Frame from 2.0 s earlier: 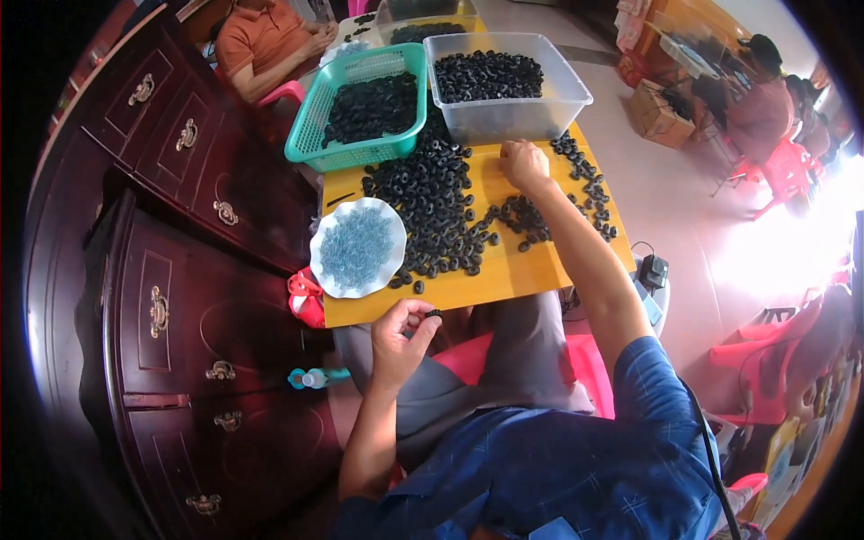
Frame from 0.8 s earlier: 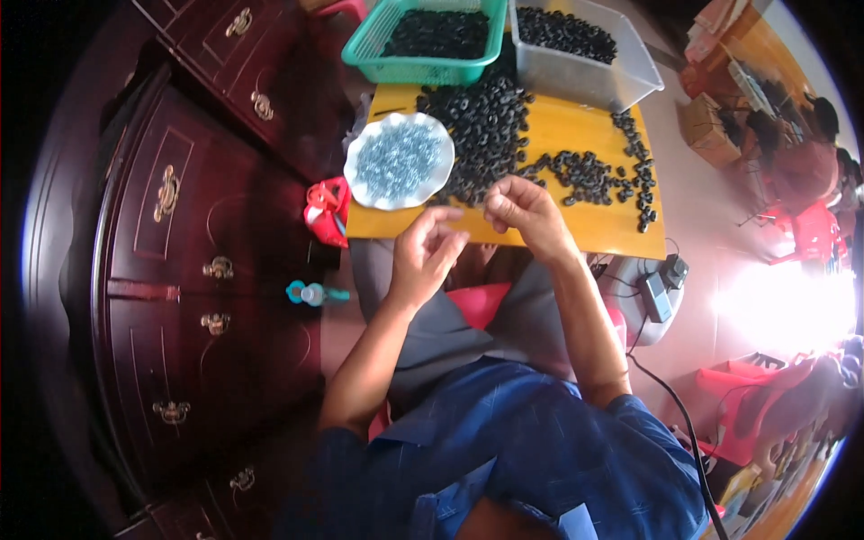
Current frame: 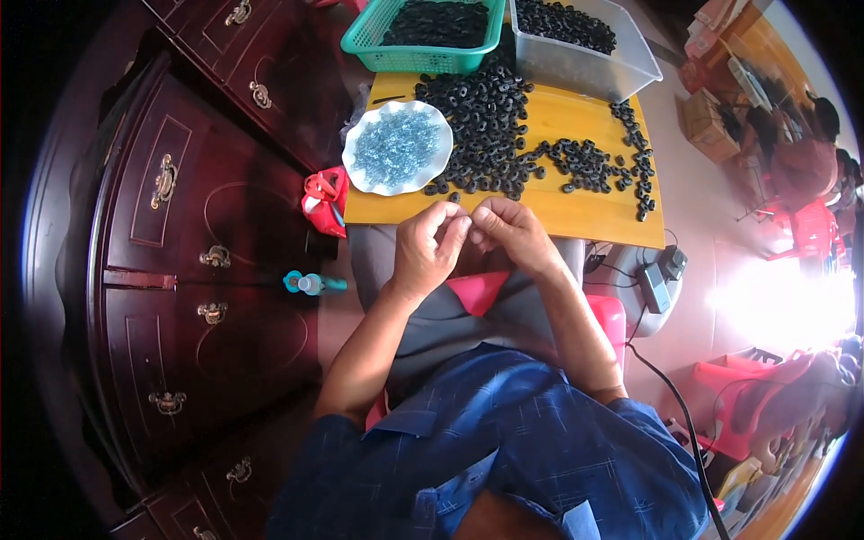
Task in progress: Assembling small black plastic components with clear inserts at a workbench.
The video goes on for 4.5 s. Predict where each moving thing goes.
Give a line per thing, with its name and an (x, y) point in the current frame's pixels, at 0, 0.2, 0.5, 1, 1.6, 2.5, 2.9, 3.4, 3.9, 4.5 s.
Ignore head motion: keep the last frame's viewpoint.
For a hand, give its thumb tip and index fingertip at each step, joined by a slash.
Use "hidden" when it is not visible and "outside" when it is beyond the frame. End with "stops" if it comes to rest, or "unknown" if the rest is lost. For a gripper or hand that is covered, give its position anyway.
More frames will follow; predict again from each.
black plastic clip half: hidden hidden hidden hidden hidden (460, 217) (473, 224) (473, 224) (476, 226) (466, 218)
left hand: (465, 218)/(461, 218) (462, 216)/(457, 221) (452, 204)/(456, 218) (445, 205)/(453, 217) (453, 208)/(457, 220) (453, 211)/(463, 207) (467, 226)/(470, 207) (470, 226)/(469, 208) (473, 230)/(474, 219) (462, 217)/(462, 210)
right hand: (478, 213)/(473, 226) (474, 219)/(476, 230) (482, 210)/(481, 219) (534, 127)/(532, 133) (494, 200)/(490, 192) (487, 208)/(484, 213) (486, 217)/(486, 219) (488, 221)/(489, 224) (484, 228)/(486, 229) (559, 164)/(565, 158)

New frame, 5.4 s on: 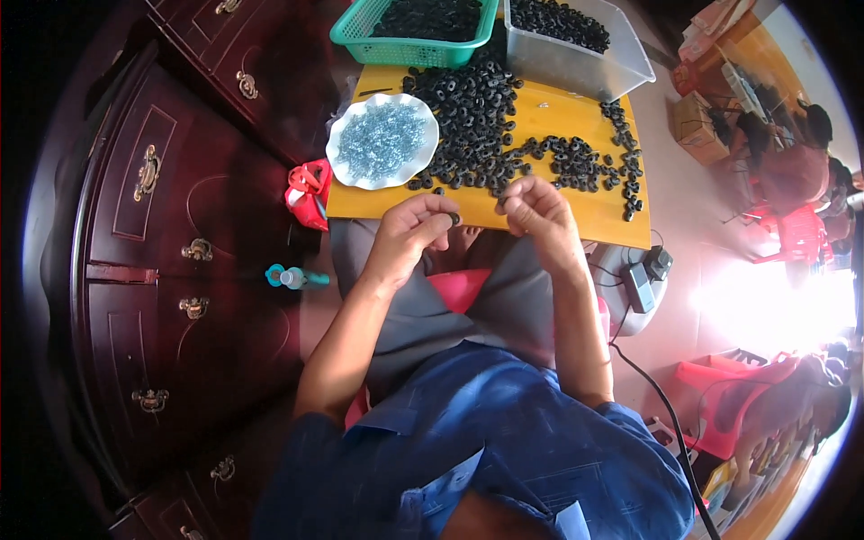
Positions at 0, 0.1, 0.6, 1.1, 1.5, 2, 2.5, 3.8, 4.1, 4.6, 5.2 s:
black plastic clip half: (455, 219) (454, 219) (459, 223) (457, 225) (450, 225) hidden hidden (468, 223) (462, 216) (438, 209) hidden
black plastic clip half: (502, 201) (484, 216) (468, 222) (463, 225) (452, 225) hidden hidden (469, 223) (463, 216) (439, 209) hidden
left hand: (448, 218)/(455, 209) (449, 218)/(456, 211) (451, 222)/(452, 214) (453, 225)/(452, 218) (444, 222)/(445, 220) (437, 216)/(438, 209) (448, 206)/(444, 200) (472, 235)/(478, 206) (462, 223)/(466, 201) (440, 218)/(440, 196) (444, 215)/(444, 207)
right hand: (510, 198)/(511, 196) (493, 211)/(492, 206) (476, 221)/(473, 218) (468, 226)/(471, 226) (457, 230)/(463, 231) (450, 226)/(453, 226) (457, 221)/(459, 220) (477, 216)/(457, 219) (486, 209)/(463, 215) (454, 204)/(437, 218) (484, 32)/(488, 22)

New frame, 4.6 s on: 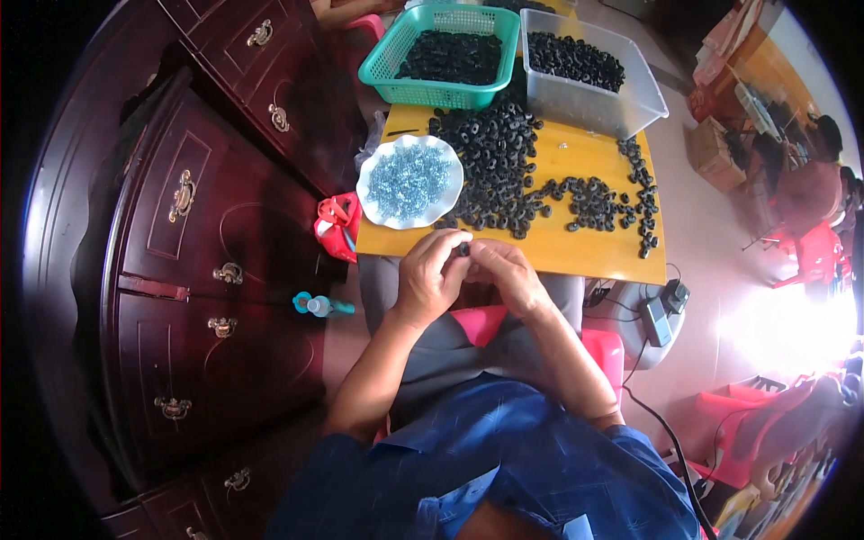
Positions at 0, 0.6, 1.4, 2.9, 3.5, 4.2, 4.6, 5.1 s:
tiny silvery spring insert: (563, 146) hidden hidden (470, 255) (468, 254) (464, 254) (473, 257) (475, 245)
left hand: (465, 258)/(465, 238) (468, 255)/(469, 248) (475, 264)/(476, 261) (465, 250)/(467, 252) (464, 247)/(465, 254) (459, 246)/(460, 251) (467, 248)/(467, 254) (467, 244)/(468, 246)
right hand: (478, 245)/(462, 258) (505, 76)/(509, 64) (563, 146)/(564, 136) (476, 254)/(478, 258) (473, 255)/(475, 256) (561, 175)/(564, 172) (553, 197)/(560, 195) (520, 232)/(511, 233)

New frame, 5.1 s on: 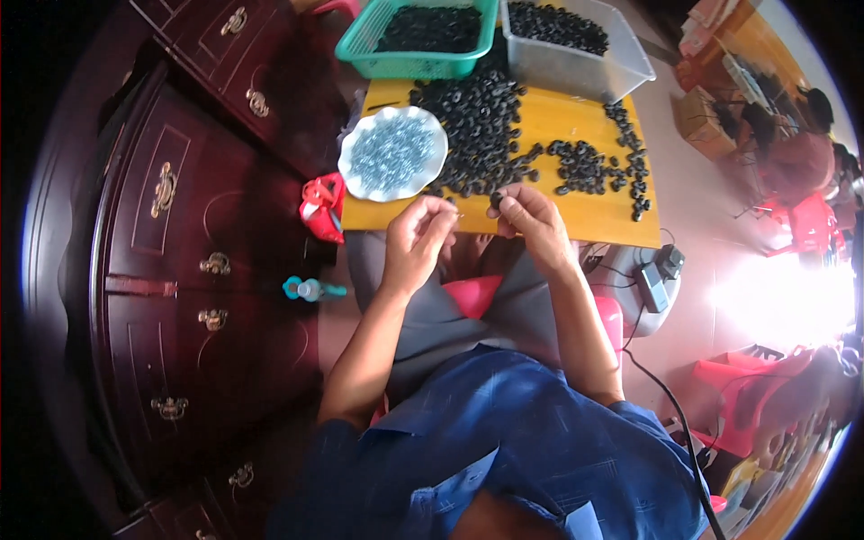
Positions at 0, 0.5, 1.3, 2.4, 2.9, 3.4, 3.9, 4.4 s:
black plastic clip half: (495, 200) (468, 226) (467, 228) (454, 222) (466, 225) (476, 235) (474, 237) (477, 243)
black plastic clip half: hidden hidden hidden hidden (501, 217) (487, 235) (483, 237) (482, 243)
left hand: (452, 213)/(453, 216) (455, 219)/(456, 223) (467, 237)/(466, 217) (456, 228)/(456, 218) (462, 230)/(471, 216) (469, 235)/(470, 229) (466, 233)/(469, 228) (473, 243)/(472, 240)
right hand: (506, 198)/(497, 201) (475, 228)/(467, 227) (473, 237)/(469, 228) (537, 156)/(542, 150) (508, 211)/(507, 209) (493, 233)/(490, 227) (491, 235)/(488, 228) (487, 245)/(489, 241)

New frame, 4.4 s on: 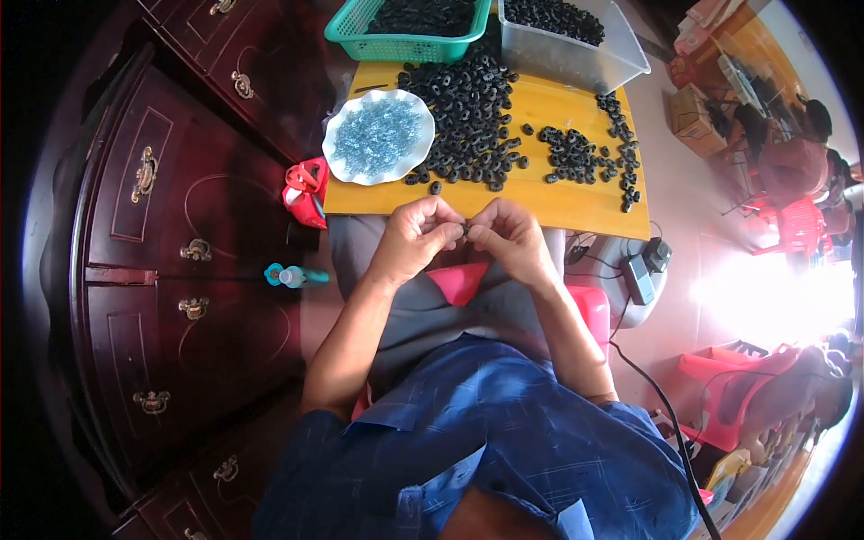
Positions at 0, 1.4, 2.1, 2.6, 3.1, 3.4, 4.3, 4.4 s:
black plastic clip half: (464, 227) (457, 216) (457, 218) (447, 198) hidden hidden hidden hidden
black plastic clip half: (470, 227) (460, 216) (458, 218) (448, 198) hidden hidden hidden hidden
left hand: (460, 227)/(460, 223) (461, 235)/(459, 203) (463, 226)/(459, 206) (445, 213)/(431, 169) (434, 202)/(433, 194) (439, 208)/(439, 201) (448, 212)/(444, 193) (451, 218)/(451, 205)
right hand: (475, 229)/(477, 225) (470, 218)/(458, 221) (476, 211)/(454, 215) (454, 198)/(453, 210) (505, 59)/(509, 52) (530, 121)/(530, 117) (446, 198)/(444, 179) (448, 206)/(440, 188)

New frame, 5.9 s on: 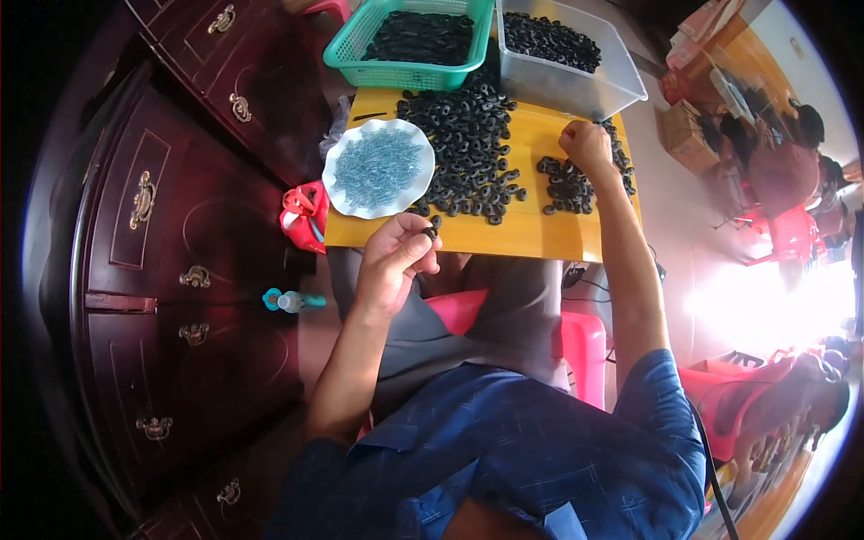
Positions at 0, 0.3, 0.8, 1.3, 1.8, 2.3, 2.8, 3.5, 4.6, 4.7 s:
black plastic clip half: (429, 234) (428, 233) (437, 233) (445, 237) (449, 246) (441, 239) (439, 236) (444, 236) (450, 240) (450, 239)
black plastic clip half: hidden hidden hidden hidden hidden hidden hidden (468, 225) (458, 241) (458, 239)
tiny silvery spring insert: hidden hidden (460, 217) (453, 237) hidden hidden hidden hidden hidden hidden
left hand: (423, 238)/(425, 226) (421, 237)/(424, 228) (434, 239)/(432, 229) (445, 244)/(442, 232) (445, 250)/(445, 239) (434, 241)/(435, 231) (431, 239)/(434, 230) (438, 239)/(439, 232) (442, 243)/(444, 236) (442, 242)/(444, 236)
right hand: (565, 137)/(567, 136) (563, 136)/(564, 135) (472, 217)/(467, 214) (460, 240)/(457, 234) (460, 248)/(460, 252) (533, 169)/(527, 160) (518, 173)/(523, 168) (475, 222)/(471, 219) (466, 234)/(460, 233) (466, 233)/(461, 233)

